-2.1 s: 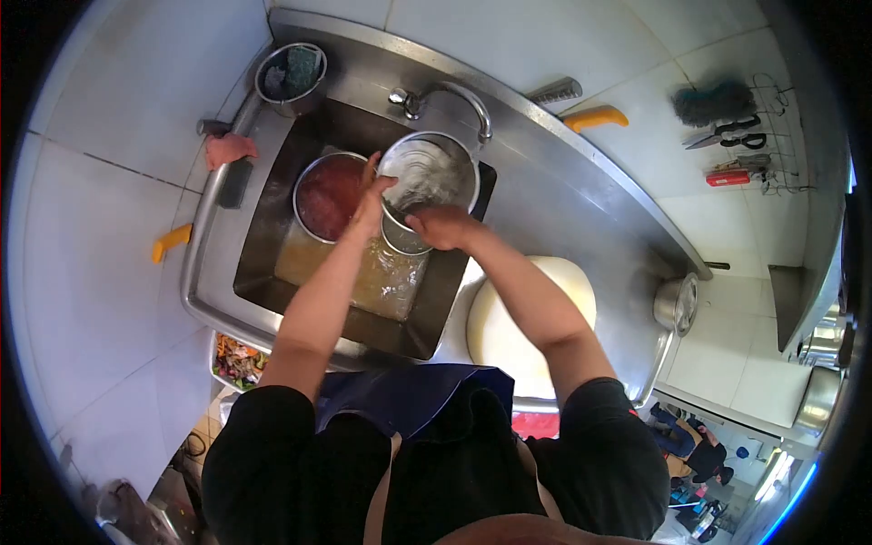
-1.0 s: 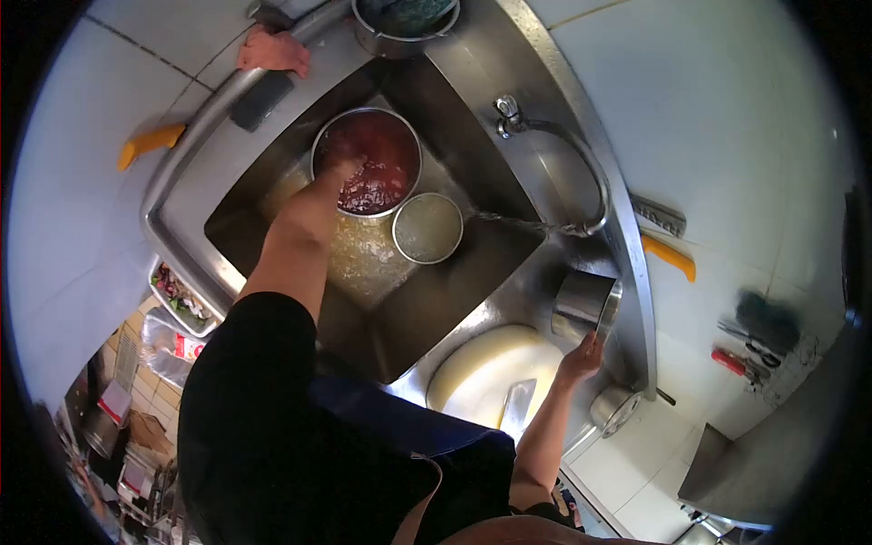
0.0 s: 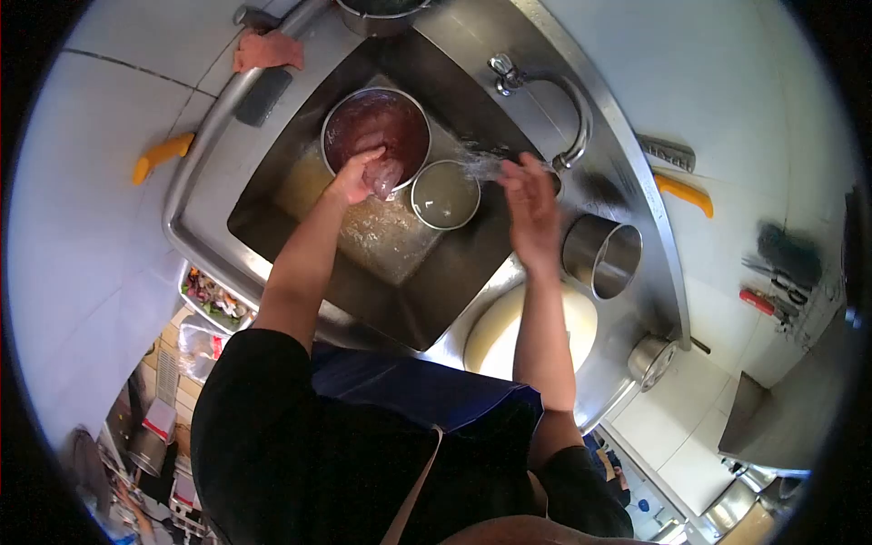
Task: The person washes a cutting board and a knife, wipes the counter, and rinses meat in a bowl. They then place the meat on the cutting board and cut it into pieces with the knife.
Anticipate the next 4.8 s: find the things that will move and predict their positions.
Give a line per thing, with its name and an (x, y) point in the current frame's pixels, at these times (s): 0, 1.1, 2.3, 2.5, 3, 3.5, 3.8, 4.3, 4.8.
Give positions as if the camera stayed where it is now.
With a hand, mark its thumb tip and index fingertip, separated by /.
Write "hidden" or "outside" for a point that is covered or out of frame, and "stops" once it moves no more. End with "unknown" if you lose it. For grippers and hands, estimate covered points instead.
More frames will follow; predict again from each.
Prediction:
clear plastic meat bag: (384, 176) (398, 171) (377, 165) (383, 156) (392, 158) (389, 158) (386, 156) (393, 139) (387, 157)
left hand: (380, 144)/(390, 147) (381, 141)/(386, 151) (349, 135)/(359, 140) (374, 147)/(384, 151) (385, 143)/(385, 139) (379, 140)/(379, 127) (380, 141)/(384, 131) (383, 129)/(385, 126) (385, 112)/(397, 118)
right hand: (509, 180)/(522, 155) (416, 166)/(416, 166) (408, 158)/(391, 162) (411, 140)/(397, 149) (412, 122)/(407, 138) (402, 127)/(402, 131) (403, 118)/(408, 132) (409, 114)/(420, 138) (416, 135)/(406, 123)

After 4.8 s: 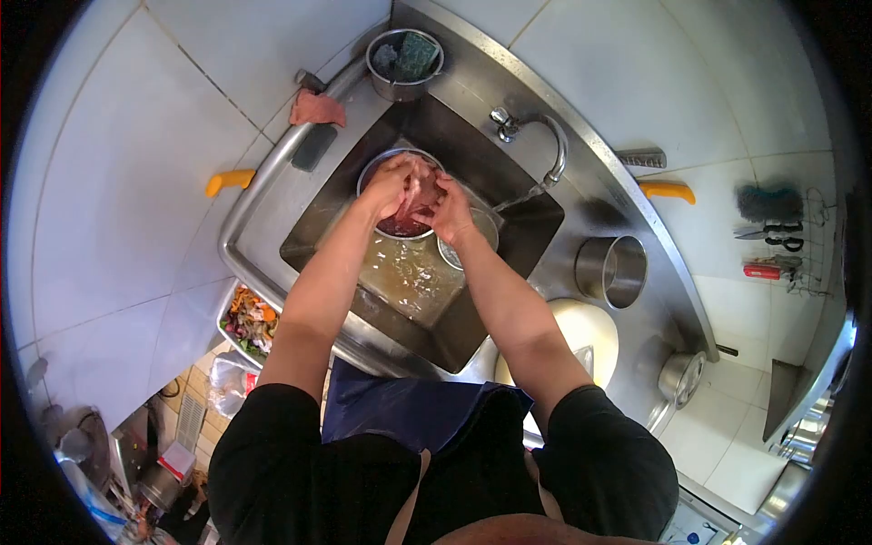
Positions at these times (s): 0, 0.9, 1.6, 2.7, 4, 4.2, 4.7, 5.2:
curved faucet spout: (557, 128) (557, 128) (557, 128) (557, 128) (544, 133) (520, 136) (527, 126) (527, 126)
clear plastic meat bag: (417, 195) (416, 198) (427, 185) (419, 192) (243, 339) (231, 390) (239, 389) hidden
left hand: (414, 159)/(423, 163) (409, 186)/(409, 188) (417, 168)/(406, 177) (415, 177)/(412, 178) (223, 327)/(229, 324) (214, 381)/(220, 378) (220, 398)/(206, 401) (361, 237)/(355, 214)
right hand: (439, 174)/(430, 168) (431, 173)/(428, 179) (432, 169)/(432, 181) (422, 174)/(428, 187) (571, 152)/(533, 152) (520, 124)/(496, 132) (495, 237)/(493, 230) (508, 338)/(510, 332)

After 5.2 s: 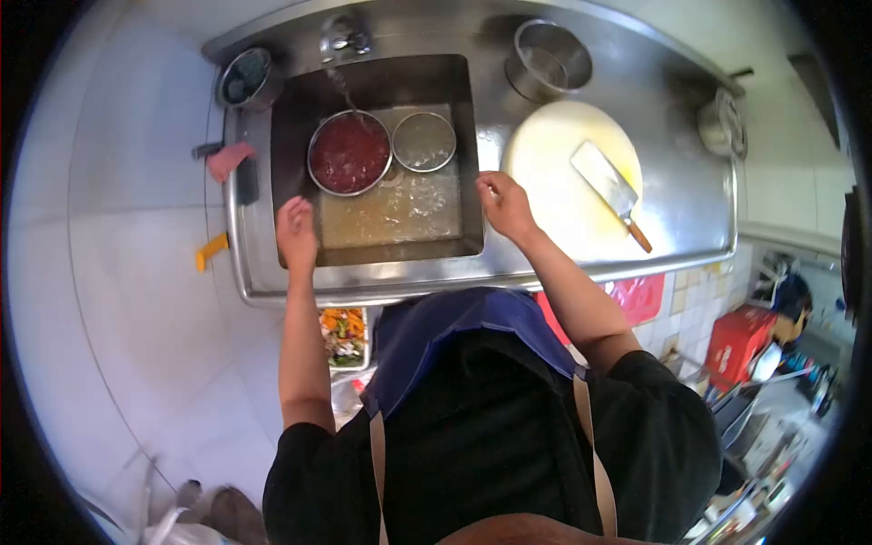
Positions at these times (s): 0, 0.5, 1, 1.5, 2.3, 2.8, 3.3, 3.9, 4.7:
left hand: (308, 206)/(294, 196) (373, 153)/(362, 147) (369, 165)/(362, 162) (367, 165)/(359, 165) (356, 160)/(347, 167) (361, 145)/(354, 152) (353, 136)/(352, 139) (362, 149)/(362, 152) (368, 139)/(369, 143)
right hand: (482, 185)/(481, 180) (471, 223)/(477, 202) (472, 230)/(478, 223) (471, 238)/(480, 225) stops

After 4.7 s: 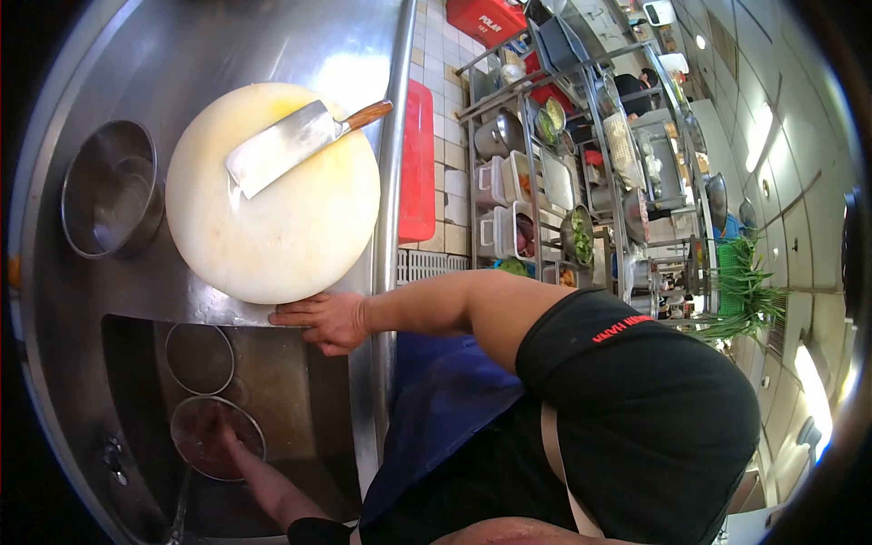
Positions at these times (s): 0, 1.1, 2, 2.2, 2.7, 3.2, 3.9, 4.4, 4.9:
thin pinkish scrap: hidden hidden (185, 465) (184, 491) outside (494, 487) hidden hidden hidden
left hand: (196, 412)/(198, 408) (213, 435)/(215, 430) (187, 486)/(181, 470) (199, 520)/(195, 511) outside (490, 501)/(485, 501) (340, 515)/(332, 519) (198, 415)/(204, 419) (218, 422)/(221, 419)

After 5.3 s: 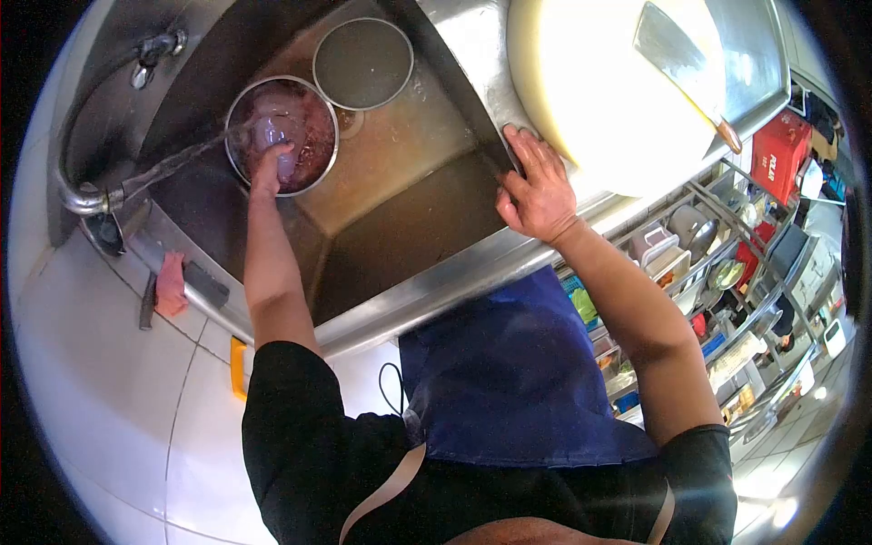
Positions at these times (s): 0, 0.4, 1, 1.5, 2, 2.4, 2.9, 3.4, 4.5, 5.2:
cleaver with wooden handle: (679, 60) (679, 60) (679, 60) (679, 60) (679, 60) (659, 49) (738, 115) (673, 55) (695, 92) (715, 70)
larger pale purple meat piece: (277, 140) (298, 161) (285, 136) (302, 174) (279, 215) (323, 266) (346, 306) (339, 278) (360, 314) (364, 329)
left hand: (289, 139)/(281, 133) (303, 137)/(288, 133) (296, 153)/(273, 136) (300, 162)/(307, 153) (249, 202)/(248, 172) (289, 257)/(284, 232) (313, 296)/(310, 281) (310, 265)/(307, 248) (330, 297)/(322, 277) (337, 312)/(331, 296)
right hand: (508, 189)/(509, 176) (509, 188)/(510, 177) (508, 189)/(509, 177) (507, 191)/(508, 177) (521, 207)/(516, 182) (712, 131)/(722, 104) (771, 162)/(772, 135) (752, 130)/(748, 89) (749, 138)/(745, 104) (762, 119)/(756, 85)

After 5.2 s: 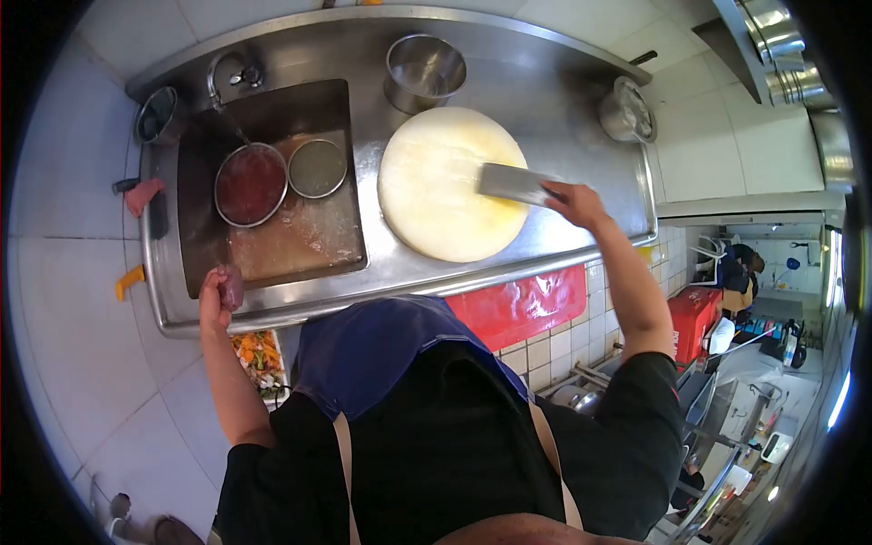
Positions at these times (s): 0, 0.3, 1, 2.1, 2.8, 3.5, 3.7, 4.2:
cleaver with wooden handle: (518, 184) (400, 145) (433, 143) (513, 260) (504, 257) (506, 251) (507, 250) (486, 222)
larger pale purple meat piece: (232, 287) (243, 265) (283, 223) (453, 162) stops
smaller dark red meat piece: hidden hidden hidden (469, 205) (483, 210) (470, 222) stops
left hand: (224, 272)/(226, 262) (233, 251)/(236, 241) (282, 202)/(284, 195) (450, 196)/(452, 177) (492, 211)/(480, 217) (296, 224)/(278, 216) (301, 191)/(286, 183) (466, 210)/(467, 200)
right hand: (546, 198)/(541, 178) (451, 160)/(447, 139) (464, 179)/(467, 168) (527, 294)/(518, 291) (523, 291)/(513, 288) (521, 286)/(515, 285) (516, 282)/(511, 283) (497, 255)/(492, 258)

